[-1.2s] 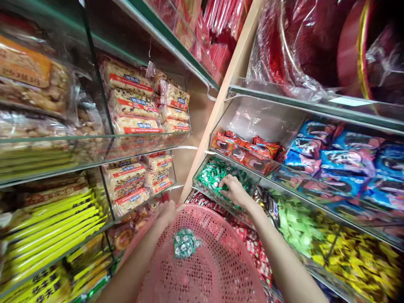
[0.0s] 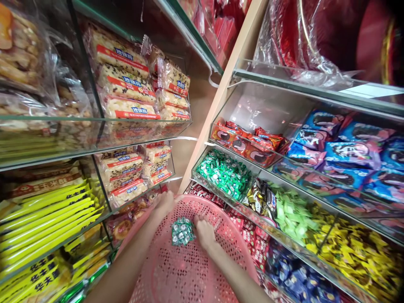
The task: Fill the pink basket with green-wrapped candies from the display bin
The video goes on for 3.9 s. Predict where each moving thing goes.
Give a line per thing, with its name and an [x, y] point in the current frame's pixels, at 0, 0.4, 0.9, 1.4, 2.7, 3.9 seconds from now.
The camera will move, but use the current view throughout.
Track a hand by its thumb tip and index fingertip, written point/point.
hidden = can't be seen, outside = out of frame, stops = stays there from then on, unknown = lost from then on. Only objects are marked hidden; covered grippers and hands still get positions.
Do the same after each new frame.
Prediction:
green-wrapped candy: hidden hidden hidden [227, 184] [195, 228] hidden
right hand: [199, 225]/[195, 222] [209, 200]/[207, 201] [233, 187]/[232, 186] [230, 184]/[229, 181] [193, 218]/[196, 213] [228, 189]/[224, 191]

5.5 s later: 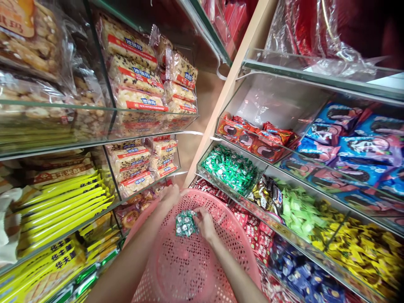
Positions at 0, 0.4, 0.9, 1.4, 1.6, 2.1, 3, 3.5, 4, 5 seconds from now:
green-wrapped candy: hidden hidden hidden [231, 183] [213, 187] [197, 219] [194, 220] hidden hidden hidden
right hand: [195, 217]/[193, 213] [199, 205]/[196, 201] [226, 187]/[228, 179] [231, 186]/[229, 181] [216, 190]/[216, 185] [199, 221]/[197, 218] [192, 221]/[198, 218] [197, 206]/[201, 211] [222, 175]/[227, 174] [213, 175]/[217, 173]

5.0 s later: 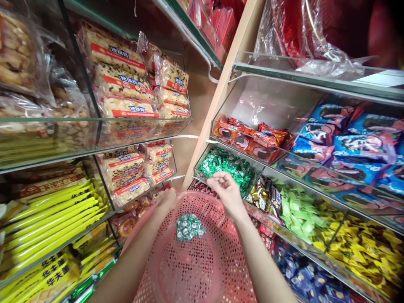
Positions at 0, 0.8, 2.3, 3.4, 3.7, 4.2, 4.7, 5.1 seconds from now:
green-wrapped candy: [210, 180] [192, 216] hidden hidden hidden hidden hidden hidden
green-wrapped candy: hidden hidden hidden [189, 203] [191, 212] [189, 213] [188, 216] hidden
right hand: [210, 180]/[214, 177] [191, 212]/[195, 212] [231, 184]/[226, 178] [194, 201]/[195, 203] [194, 212]/[195, 211] [192, 212]/[193, 214] [191, 215]/[191, 217] [191, 209]/[194, 219]

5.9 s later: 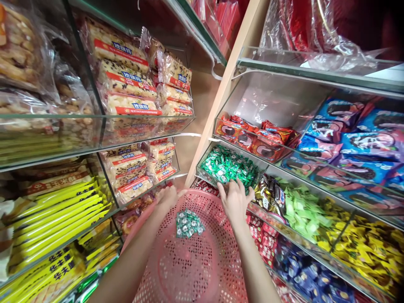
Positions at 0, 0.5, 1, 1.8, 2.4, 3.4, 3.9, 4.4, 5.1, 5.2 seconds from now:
green-wrapped candy: hidden [226, 185] [199, 219] [195, 222] hidden hidden hidden hidden hidden hidden
green-wrapped candy: hidden hidden hidden hidden hidden hidden [231, 174] [192, 206] [191, 211] [190, 210]
right hand: [220, 184]/[225, 188] [221, 187]/[224, 180] [197, 221]/[198, 218] [193, 221]/[200, 218] [191, 220]/[201, 218] [223, 178]/[227, 182] [228, 174]/[229, 179] [194, 207]/[196, 206] [191, 207]/[194, 207] [191, 206]/[195, 207]

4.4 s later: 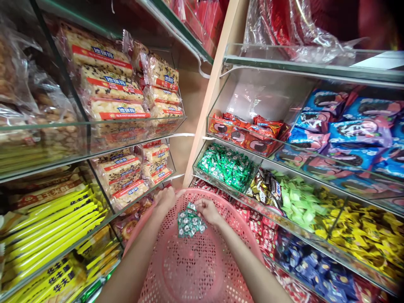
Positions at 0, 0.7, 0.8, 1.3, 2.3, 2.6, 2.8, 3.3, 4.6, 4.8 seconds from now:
green-wrapped candy: hidden hidden hidden hidden [215, 168] [213, 172] [202, 181] [201, 211] hidden hidden
right hand: [193, 206]/[196, 205] [190, 207]/[194, 207] [190, 206]/[194, 206] [196, 198]/[197, 203] [215, 169]/[216, 165] [216, 169]/[215, 168] [207, 182]/[205, 180] [205, 211]/[203, 211] [215, 172]/[211, 169] [215, 171]/[213, 165]

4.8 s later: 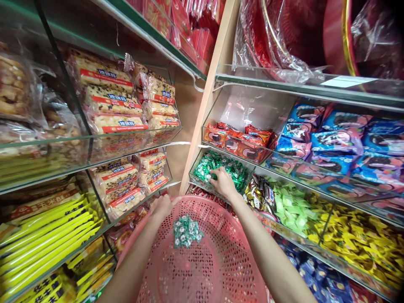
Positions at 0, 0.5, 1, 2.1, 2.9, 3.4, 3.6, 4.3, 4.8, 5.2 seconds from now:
green-wrapped candy: [209, 176] [208, 176] [195, 217] hidden hidden hidden hidden hidden hidden hidden
green-wrapped candy: hidden hidden hidden hidden hidden [220, 181] [197, 200] [191, 221] [189, 228] hidden
right hand: [211, 179]/[210, 173] [207, 180]/[206, 174] [194, 221]/[191, 216] [207, 194]/[205, 190] [234, 187]/[232, 192] [223, 181]/[220, 177] [203, 197]/[200, 195] [194, 218]/[193, 216] [191, 226]/[190, 222] [192, 223]/[191, 223]

